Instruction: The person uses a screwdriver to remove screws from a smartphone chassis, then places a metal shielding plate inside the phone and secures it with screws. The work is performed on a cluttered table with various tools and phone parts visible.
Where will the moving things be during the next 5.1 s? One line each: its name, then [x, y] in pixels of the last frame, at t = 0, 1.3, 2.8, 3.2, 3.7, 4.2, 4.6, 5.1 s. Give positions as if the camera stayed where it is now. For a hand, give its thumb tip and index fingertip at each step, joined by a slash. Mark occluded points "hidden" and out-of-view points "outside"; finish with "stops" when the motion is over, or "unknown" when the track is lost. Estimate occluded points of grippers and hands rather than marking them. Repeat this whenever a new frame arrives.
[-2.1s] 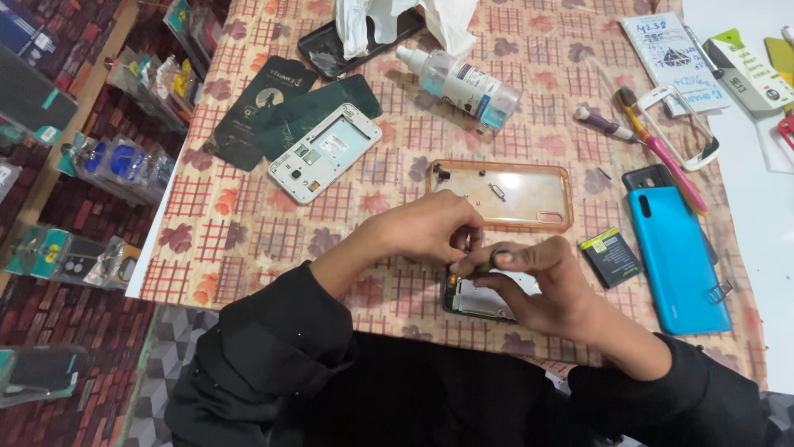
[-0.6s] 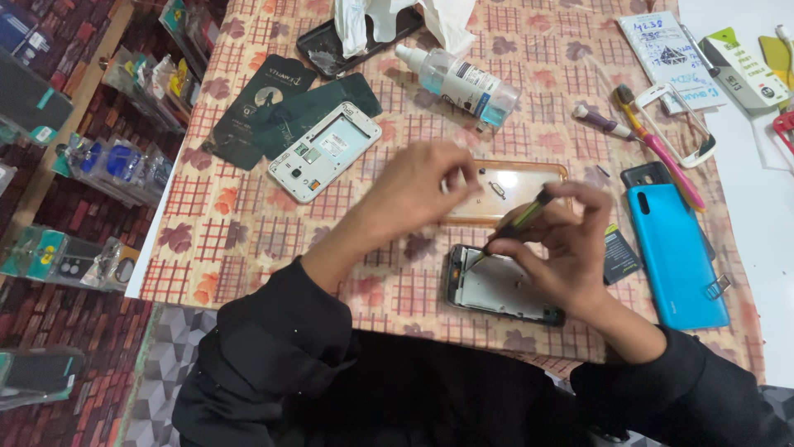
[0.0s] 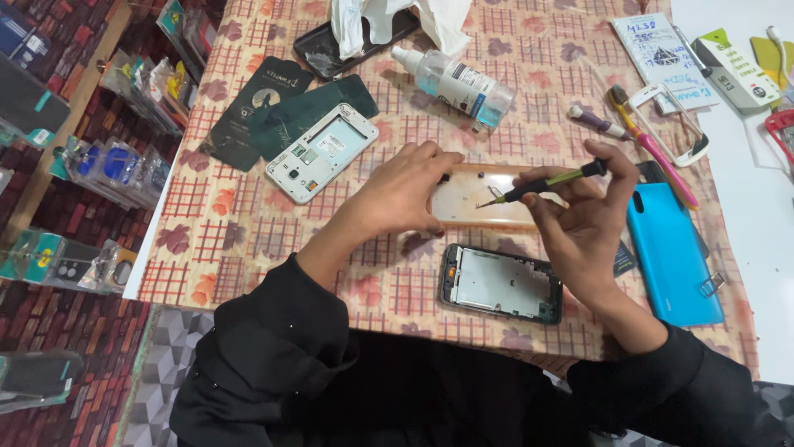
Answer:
black and green precision screwdriver: [543, 184] [523, 193] [533, 248] [530, 247] stops
left hand: [438, 237]/[457, 158] [446, 243]/[467, 170] [473, 287]/[490, 258] [478, 298]/[492, 282] stops
right hand: [529, 197]/[583, 155] [514, 207]/[564, 164] [526, 262]/[553, 195] stops

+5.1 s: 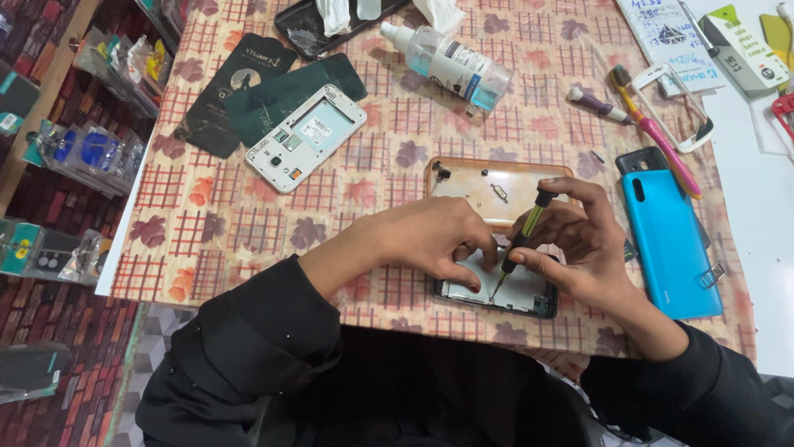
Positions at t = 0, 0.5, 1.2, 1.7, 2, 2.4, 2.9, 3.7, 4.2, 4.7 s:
black and green precision screwdriver: [521, 237] [521, 240] [522, 238] [522, 238] [522, 238] [524, 252] [527, 262] [530, 279] [521, 269] [527, 278]
right hand: [519, 254]/[544, 185] [518, 257]/[543, 189] [518, 257]/[543, 187] [518, 259]/[543, 188] [519, 257]/[545, 187] [518, 275]/[548, 208] [521, 286]/[558, 229] [518, 305]/[552, 253] [533, 291]/[548, 249] [533, 298]/[548, 268]

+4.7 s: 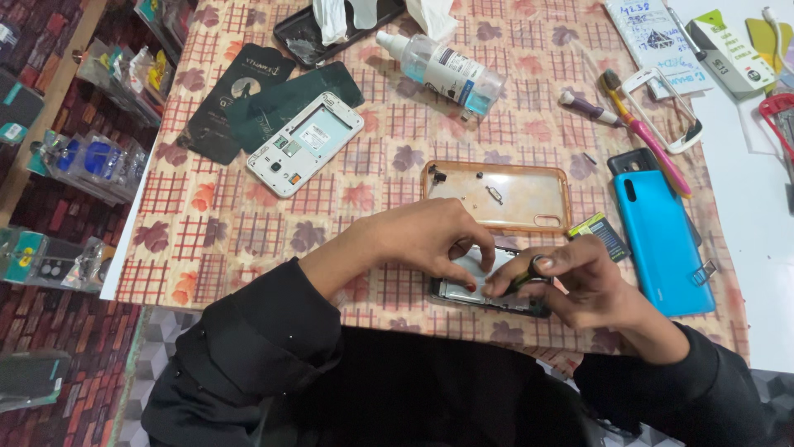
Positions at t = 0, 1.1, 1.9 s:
right hand: [530, 297]/[544, 268] [507, 298]/[535, 247] [515, 299]/[542, 251]

